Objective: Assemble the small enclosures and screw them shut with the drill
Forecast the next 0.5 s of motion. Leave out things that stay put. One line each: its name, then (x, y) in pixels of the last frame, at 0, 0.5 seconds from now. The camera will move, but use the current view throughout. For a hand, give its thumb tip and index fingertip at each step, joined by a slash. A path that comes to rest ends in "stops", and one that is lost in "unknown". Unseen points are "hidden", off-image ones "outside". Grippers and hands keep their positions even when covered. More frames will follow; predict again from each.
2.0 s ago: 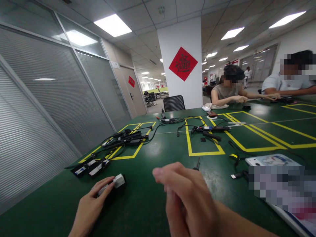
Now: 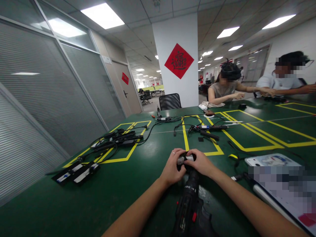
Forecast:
left hand: (183, 167)/(188, 153) (185, 159)/(186, 152)

